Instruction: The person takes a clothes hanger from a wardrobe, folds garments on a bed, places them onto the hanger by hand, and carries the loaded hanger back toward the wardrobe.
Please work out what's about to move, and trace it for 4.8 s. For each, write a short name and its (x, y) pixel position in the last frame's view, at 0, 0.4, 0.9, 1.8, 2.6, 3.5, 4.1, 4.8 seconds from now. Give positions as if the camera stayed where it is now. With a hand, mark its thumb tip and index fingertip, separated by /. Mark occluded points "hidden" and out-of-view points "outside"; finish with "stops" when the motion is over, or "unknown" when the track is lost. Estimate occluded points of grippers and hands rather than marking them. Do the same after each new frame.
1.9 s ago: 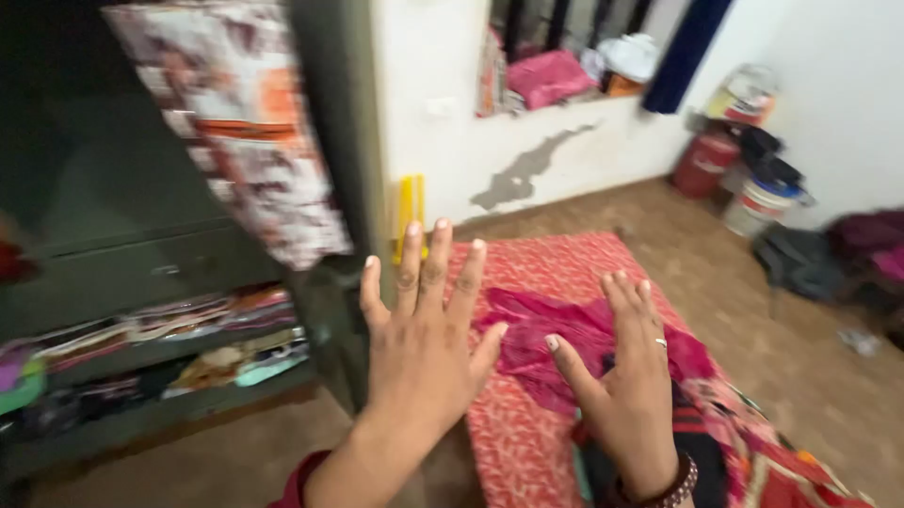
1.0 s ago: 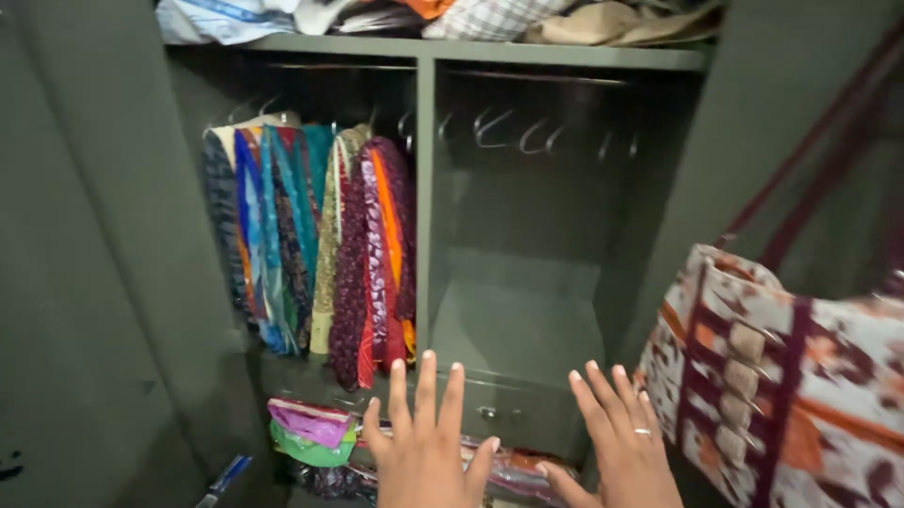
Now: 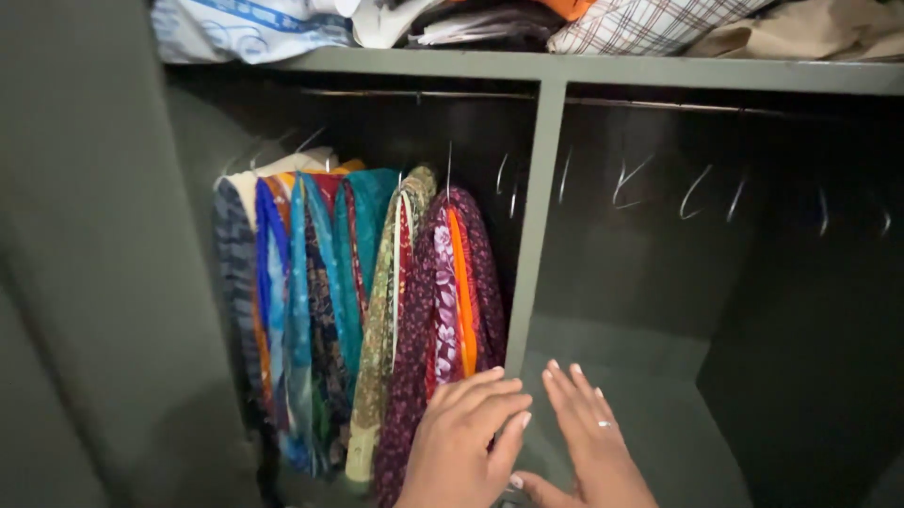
metal wire clothes hanger: (564, 175) (564, 175) (564, 175) (493, 254) (515, 248) (564, 252) (544, 329) (663, 439)
left hand: (519, 422)/(522, 402) (468, 359)/(469, 324) (470, 337)/(466, 301) (489, 340)/(479, 293) (487, 341)/(450, 282) (486, 346)/(450, 293) (500, 337)/(473, 304) (632, 350)/(635, 375)
right hand: (522, 478)/(547, 370) (478, 407)/(504, 323) (482, 355)/(485, 305) (487, 266)/(469, 282) (507, 255)/(494, 260) (510, 241)/(499, 245) (574, 373)/(550, 372) outside

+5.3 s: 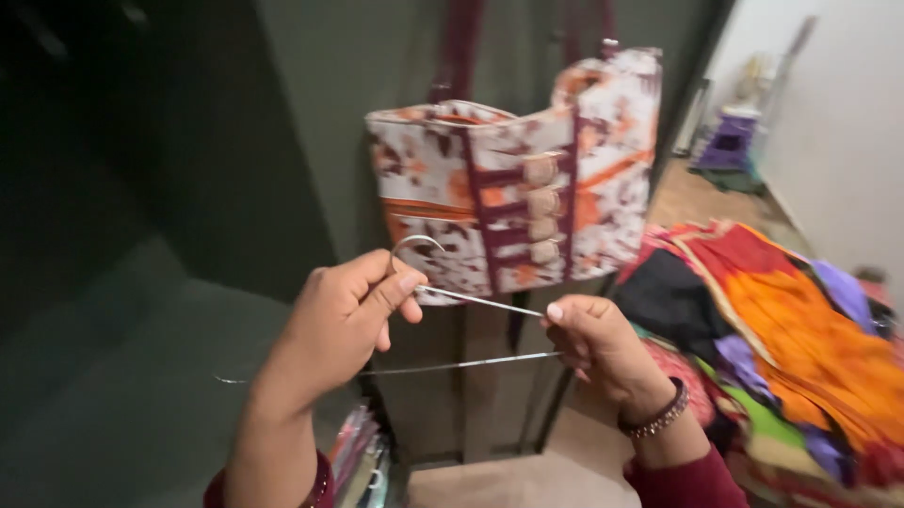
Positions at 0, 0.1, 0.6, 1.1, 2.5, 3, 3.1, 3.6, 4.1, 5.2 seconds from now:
metal wire clothes hanger: (424, 327) (454, 327) (695, 356) (894, 359) (707, 284) (608, 287) (602, 286) (614, 312) stops
orange and red patterned saree: (791, 317) (791, 317) (791, 317) (791, 317) (791, 317) (791, 317) (791, 317) (791, 317) (791, 317) (756, 313)
left hand: (412, 275)/(415, 298) (459, 278)/(461, 299) (829, 342)/(817, 351) outside (806, 288)/(800, 287) (646, 288)/(640, 287) (638, 292)/(631, 291) (636, 300)/(633, 289) (723, 326)/(723, 315) (814, 326)/(809, 328)
right hand: (557, 310)/(555, 326) (597, 315)/(602, 333) (899, 374)/(890, 381) outside (863, 293)/(829, 300) (738, 288)/(719, 295) (728, 288)/(712, 296) (718, 298)/(708, 304) (808, 345)/(799, 349) (827, 350)/(840, 350)

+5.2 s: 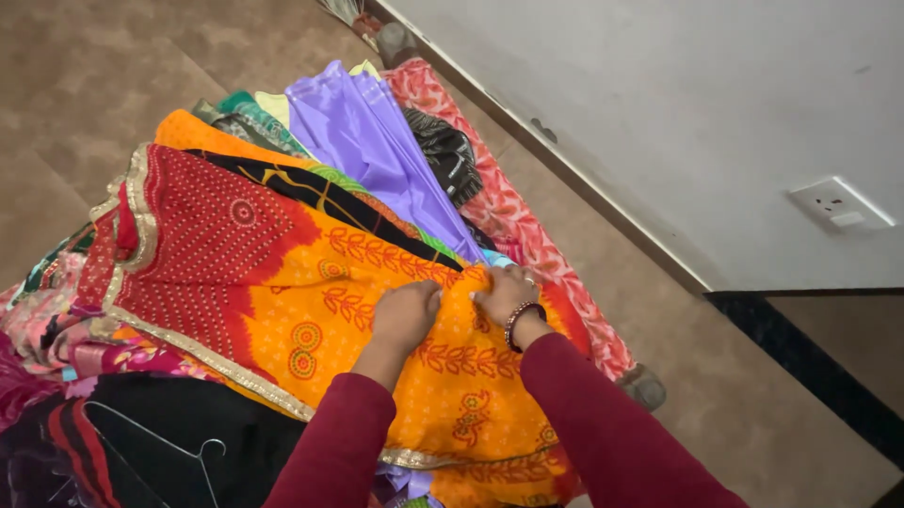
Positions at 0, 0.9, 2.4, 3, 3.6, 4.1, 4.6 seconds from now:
orange and red patterned saree: (360, 310) (358, 352) (472, 219) (406, 324) (406, 324) (392, 314) (402, 341)
left hand: (438, 296)/(436, 292) (412, 346)/(404, 329) (35, 211)/(41, 207) (206, 449)/(200, 400) (399, 344)/(391, 314) (430, 283)/(424, 278) (330, 358)/(331, 340)
right hand: (477, 295)/(490, 272) (489, 373)/(496, 367) (895, 233)/(900, 208) (556, 490)/(562, 442) (493, 359)/(503, 336) (462, 302)/(470, 249) (499, 343)/(505, 329)

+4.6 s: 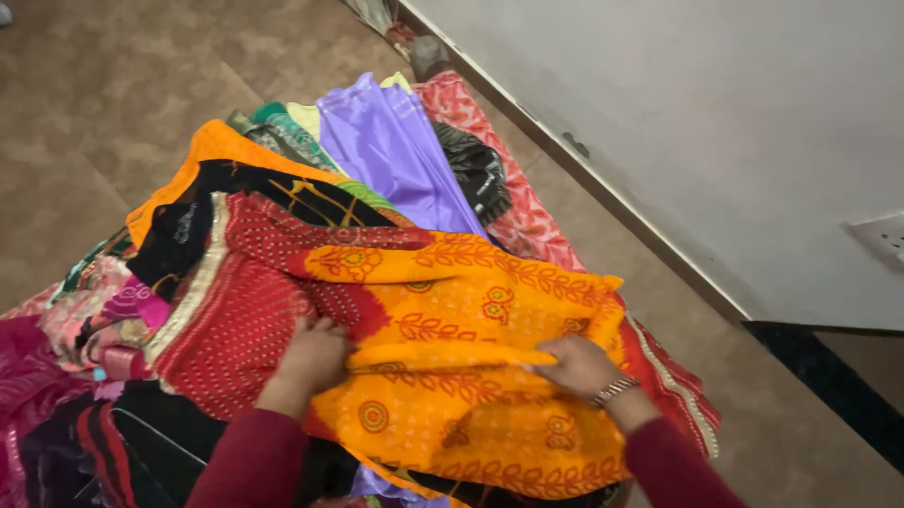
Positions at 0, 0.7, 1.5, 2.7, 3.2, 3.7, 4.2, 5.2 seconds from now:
metal wire clothes hanger: (158, 449) (158, 449) (158, 449) (122, 485) (423, 339) (554, 305) (554, 307) (453, 355)
orange and red patterned saree: (424, 360) (411, 344) (374, 302) (374, 302) (374, 302) (413, 302) (417, 311) (390, 307)
left hand: (348, 376)/(350, 356) (144, 263)/(155, 262) (390, 308)/(359, 278) (176, 487)/(159, 489) (419, 369)/(409, 338) (549, 329)/(537, 308) (559, 336)/(549, 315) (430, 353)/(425, 339)
right hand: (531, 371)/(537, 355) (671, 319)/(666, 302) (460, 359)/(494, 317) (374, 416)/(400, 360) (465, 384)/(489, 350) (617, 356)/(659, 369) (621, 363)/(617, 356) (497, 380)/(497, 356)

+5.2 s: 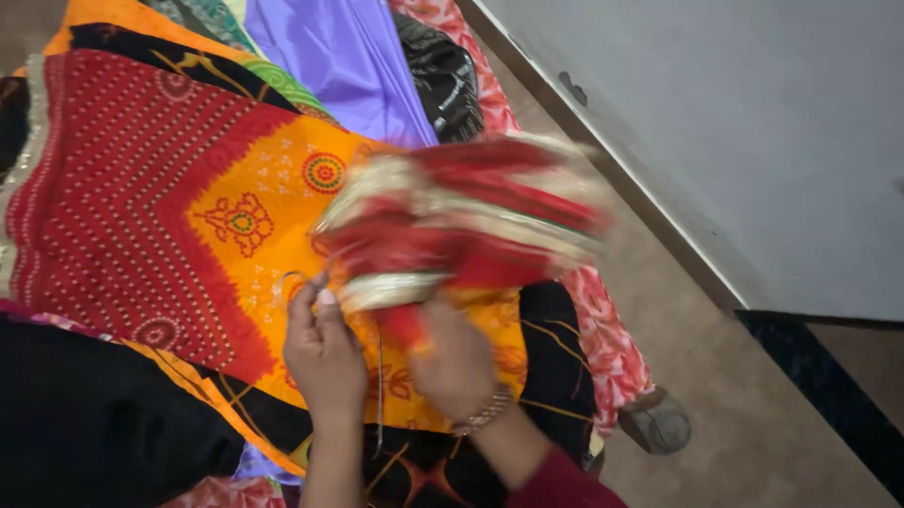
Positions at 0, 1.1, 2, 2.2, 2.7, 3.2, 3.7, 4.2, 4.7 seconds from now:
metal wire clothes hanger: (353, 303) (417, 292) (427, 276) (416, 270) (360, 256) (238, 296) hidden hidden hidden
orange and red patterned saree: (304, 240) (279, 245) (261, 258) (259, 237) (200, 231) (188, 255) (318, 310) (487, 418) (514, 497)
left hand: (325, 297)/(324, 280) (428, 300)/(377, 255) outside outside (231, 283)/(199, 240) (256, 355)/(238, 307) (268, 423)/(257, 377) unknown
right hand: (420, 344)/(424, 313) (444, 301)/(436, 296) (472, 251)/(462, 250) (466, 252)/(455, 252) (443, 239)/(426, 233) (348, 251)/(347, 222) unknown

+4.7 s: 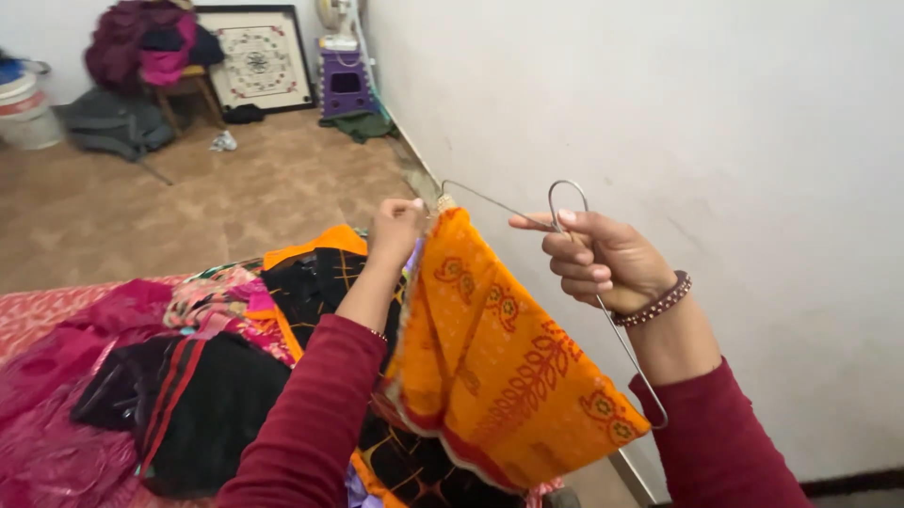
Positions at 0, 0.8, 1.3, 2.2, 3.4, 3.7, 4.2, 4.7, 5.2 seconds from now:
metal wire clothes hanger: (565, 289) (570, 252) (589, 251) (592, 239) (585, 235) (584, 236) (582, 231) (548, 208) (576, 261)
orange and red patterned saree: (494, 360) (497, 340) (497, 309) (510, 283) (502, 304) (498, 297) (506, 320) (510, 314) (507, 312)
left hand: (421, 199)/(420, 211) (524, 242)/(507, 266) (478, 173)/(471, 180) (534, 331)/(536, 316) (475, 185)/(488, 193) (477, 146)/(487, 157) (539, 259)/(519, 189) (461, 287)/(525, 225) (466, 276)/(528, 280)
right hand: (566, 211)/(516, 226) (610, 150)/(542, 184) (644, 142)/(556, 180) (650, 113)/(574, 152) (617, 153)/(554, 158) (620, 147)/(553, 158) (611, 131)/(566, 145) (619, 126)/(551, 123) (686, 181)/(608, 181)

